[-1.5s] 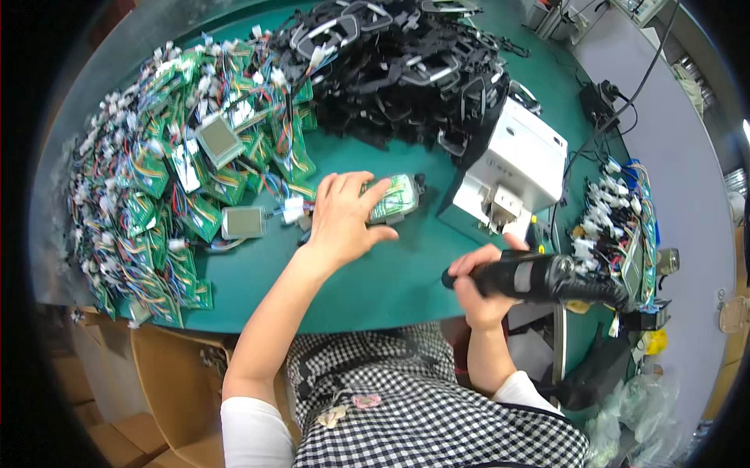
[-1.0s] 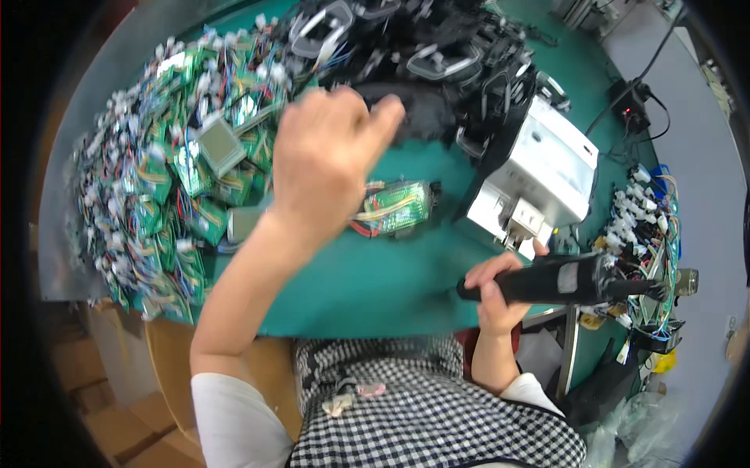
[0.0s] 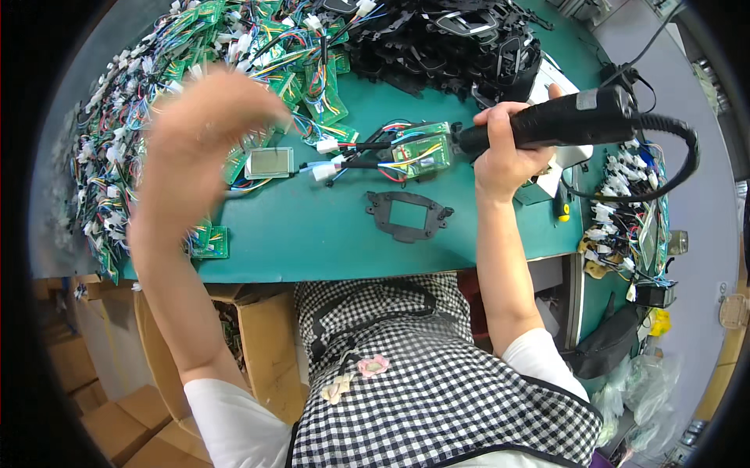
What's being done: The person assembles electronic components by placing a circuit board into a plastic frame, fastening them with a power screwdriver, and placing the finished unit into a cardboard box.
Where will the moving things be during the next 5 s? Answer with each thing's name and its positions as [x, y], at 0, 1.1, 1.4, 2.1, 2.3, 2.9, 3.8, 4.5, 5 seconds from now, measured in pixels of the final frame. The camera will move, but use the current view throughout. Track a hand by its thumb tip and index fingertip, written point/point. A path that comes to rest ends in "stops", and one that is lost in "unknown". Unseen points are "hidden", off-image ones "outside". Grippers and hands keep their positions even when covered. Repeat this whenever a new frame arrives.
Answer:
black electric screwdriver: [553, 122] [628, 189] [619, 138] [565, 216] [549, 205] [544, 201] [601, 199] [527, 222] [612, 133]
green LCD circuit board with wires: hidden [425, 217] [418, 219] [414, 242] [415, 243] [418, 244] [418, 237] [418, 238] [412, 238]
black plastic frame: [408, 215] [408, 215] [421, 235] [419, 241] [418, 243] [421, 245] [423, 238] [420, 243] [416, 242]
left hand: [258, 132]/[274, 109] [403, 240]/[411, 197] [402, 249]/[399, 207] [397, 268]/[400, 227] [399, 270]/[402, 228] [404, 272]/[404, 230] [399, 261]/[400, 223] [402, 263]/[403, 227] [388, 263]/[384, 228]
right hand: [492, 109]/[554, 87] [575, 156]/[622, 131] [565, 134]/[601, 91] [497, 207]/[561, 156] [475, 200]/[538, 145] [459, 208]/[507, 148] [564, 188]/[608, 149] [442, 249]/[453, 175] [561, 123]/[606, 95]

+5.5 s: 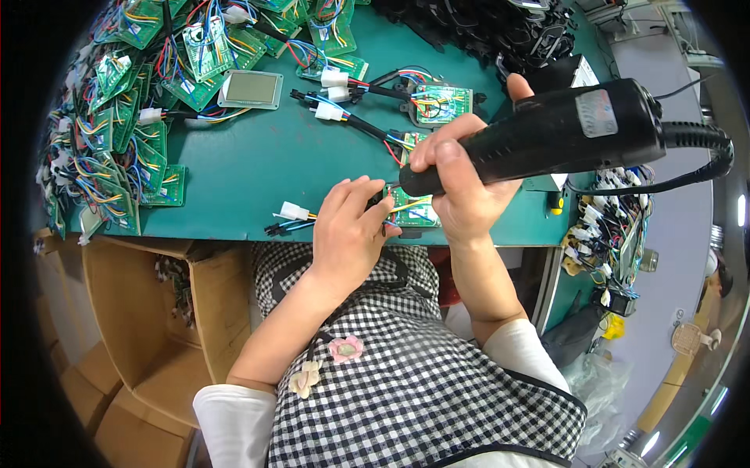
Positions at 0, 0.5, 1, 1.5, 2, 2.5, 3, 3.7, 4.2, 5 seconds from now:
black electric screwdriver: [539, 138] [470, 116] [638, 165] [544, 221] [519, 200] [617, 269] [571, 225] [564, 215] [569, 207] [588, 233]
circuit board assembled in black frame: [416, 147] [416, 147] [416, 147] [416, 147] [416, 147] [416, 147] [429, 161] [454, 91] stops
green LCD circuit board with wires: [411, 208] [397, 221] [410, 202] [404, 199] [392, 204] [429, 202] [426, 183] [449, 113] stops
black plastic frame: [411, 218] [412, 212] [414, 206] [406, 204] [419, 204] [435, 204] [430, 185] [451, 118] stops
black plastic frame: hidden hidden hidden hidden hidden hidden hidden hidden [420, 72] [409, 196]
left hand: [391, 230]/[391, 200] [391, 229]/[389, 203] [375, 208]/[384, 193] [389, 197]/[398, 191] [387, 201]/[392, 201] [394, 205]/[399, 197] [396, 203]/[398, 148] [453, 106]/[466, 46] [412, 116]/[398, 114] [249, 94]/[260, 77]
right hand: [435, 142]/[506, 79] [389, 171]/[395, 153] [595, 142]/[638, 127] [446, 206]/[526, 139] [392, 225]/[444, 129] [605, 276]/[653, 209] [540, 221]/[563, 182] [535, 208]/[553, 181] [545, 200]/[562, 173] [559, 210]/[589, 182]

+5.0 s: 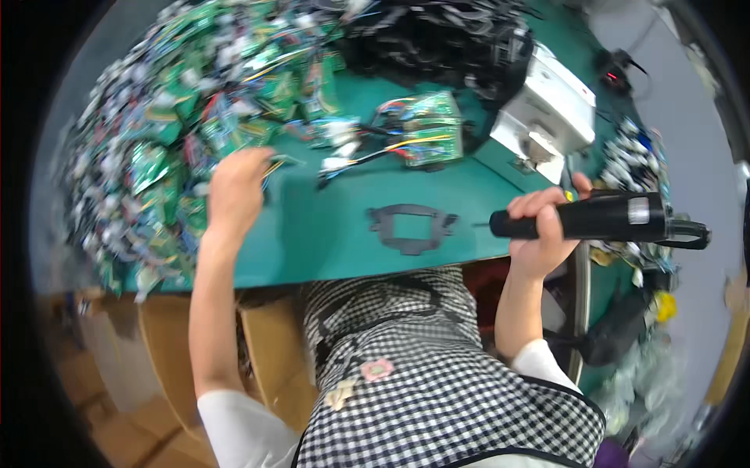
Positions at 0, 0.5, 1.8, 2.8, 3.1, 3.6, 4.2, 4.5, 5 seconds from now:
black electric screwdriver: [582, 218] [627, 165] [544, 195] [543, 212] [624, 189] [587, 207] [523, 202] [638, 151] [529, 149]
green LCD circuit board with wires: [270, 164] [335, 218] [416, 231] [415, 231] [418, 225] [420, 220] [419, 225] [417, 217] [427, 222]
black plastic frame: [411, 227] [411, 227] [422, 228] [419, 228] [425, 226] [426, 224] [422, 228] [423, 221] [427, 227]
left hand: [267, 168]/[272, 152] [321, 230]/[316, 207] [395, 254]/[406, 215] [396, 252]/[406, 214] [399, 254]/[408, 213] [402, 243]/[406, 209] [400, 247]/[406, 215] [394, 240]/[390, 192] [404, 247]/[400, 227]
right hand: [543, 205]/[572, 168] [581, 141]/[624, 113] [469, 196]/[526, 141] [454, 225]/[484, 148] [571, 166]/[615, 131] [534, 199]/[587, 150] [456, 222]/[482, 150] [598, 124]/[647, 112] [456, 160]/[511, 99]

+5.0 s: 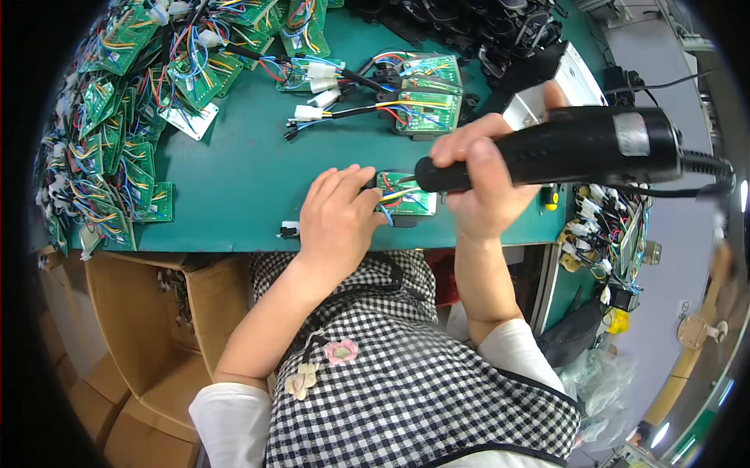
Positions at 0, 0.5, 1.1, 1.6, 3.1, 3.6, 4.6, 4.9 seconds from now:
black electric screwdriver: [557, 150] [480, 89] [629, 145] [541, 192] [570, 203] [571, 219] [570, 156] [577, 155]
circuit board assembled in black frame: [429, 87] [429, 87] [429, 87] [429, 87] [438, 95] [436, 111] [186, 282] hidden
circuit board assembled in black frame: [429, 70] [429, 70] [429, 70] [429, 70] [431, 81] [426, 92] [183, 280] hidden
green LCD circuit board with wires: [427, 113] [427, 113] [427, 113] [427, 113] [434, 105] [434, 125] [189, 283] hidden
green LCD circuit board with wires: [405, 194] [406, 204] [401, 182] [409, 183] [427, 122] [429, 137] [195, 284] hidden
black plastic frame: [407, 201] [410, 213] [408, 187] [411, 188] [435, 126] [434, 141] hidden hidden
left hand: [376, 219]/[375, 196] [383, 224]/[382, 199] [380, 194]/[383, 174] [396, 186]/[401, 172] [408, 136]/[400, 57] [413, 168]/[395, 86] [201, 296]/[183, 282] [211, 287]/[175, 276]
right hand: [474, 139]/[545, 87] [377, 156]/[387, 97] [589, 124]/[631, 107] [448, 183]/[524, 119] [545, 196]/[562, 163] [545, 212]/[568, 176] [560, 135]/[560, 130] [568, 137]/[569, 134]

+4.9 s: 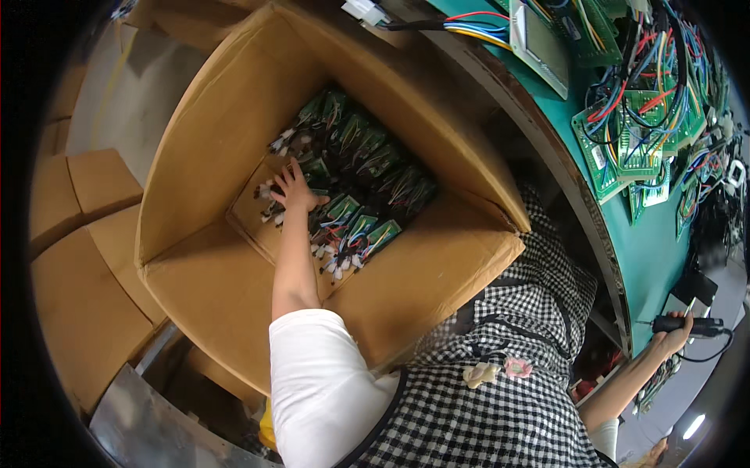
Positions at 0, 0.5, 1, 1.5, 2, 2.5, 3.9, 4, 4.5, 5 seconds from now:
black electric screwdriver: [686, 325] [682, 330] [676, 337] [674, 345] [671, 361] [701, 372] [700, 330] [704, 335] [712, 351] [695, 349]
green LCD circuit board with wires: [691, 217] [691, 217] [691, 217] [691, 217] [691, 217] [663, 251] [653, 300] stops
black plastic frame: hidden hidden hidden [688, 229] [640, 290] [640, 290] [641, 298] stops
black plastic frame: hidden hidden hidden [690, 198] [672, 243] stops
left hand: [324, 203]/[291, 158] [305, 149]/[271, 135] [679, 218]/[686, 210] [680, 210]/[691, 205] [658, 211]/[680, 200] [632, 241]/[658, 221] [626, 307]/[648, 284] [626, 308]/[648, 285] [623, 301]/[651, 279] [626, 297]/[649, 278]
right hand: [689, 313]/[689, 311] [682, 313]/[693, 314] [667, 314]/[684, 311] [674, 330]/[679, 320] [673, 340]/[681, 337] [709, 351]/[713, 358] [693, 307]/[706, 295] [684, 310]/[711, 288] [714, 328]/[723, 335] [692, 330]/[705, 320]

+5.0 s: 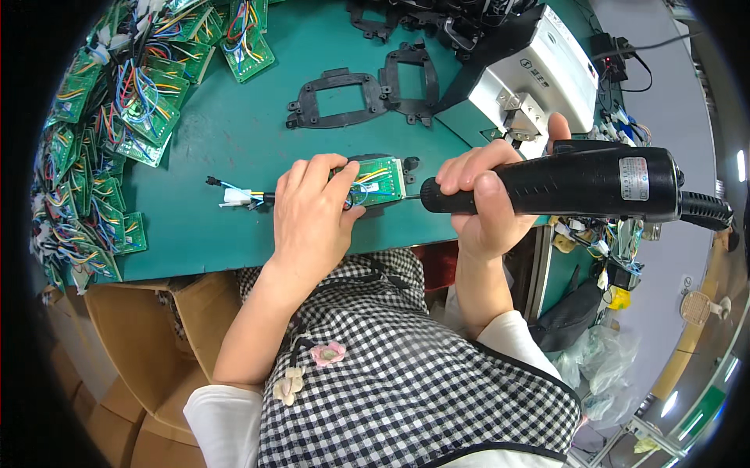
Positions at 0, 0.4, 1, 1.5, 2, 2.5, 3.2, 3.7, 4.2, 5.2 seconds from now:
black electric screwdriver: [557, 185] [522, 168] [614, 156] [474, 79] [552, 160] [552, 177] [438, 40] [636, 129] [520, 172] [452, 35]
green LCD circuit board with wires: [376, 183] [372, 183] [372, 176] [373, 186] [373, 181] [369, 182] [370, 191] [374, 171] [373, 163] [230, 100]
black plastic frame: [382, 185] [375, 187] [378, 180] [376, 194] [375, 186] [371, 188] [376, 199] [380, 175] [376, 166] [239, 106]
left hand: [349, 212]/[353, 167] [349, 211]/[354, 169] [341, 205]/[337, 180] [351, 215]/[348, 190] [363, 206]/[350, 171] [362, 208]/[345, 177] [357, 217]/[348, 194] [347, 193]/[339, 164] [349, 168]/[342, 160] [212, 137]/[199, 144]
right hand: [479, 175]/[552, 111] [417, 186]/[456, 104] [572, 127]/[623, 99] [350, 111]/[431, 22] [529, 147]/[580, 67] [522, 165]/[573, 84] [316, 147]/[329, 131] [584, 98]/[632, 81] [418, 167]/[514, 82] [393, 107]/[419, 26]

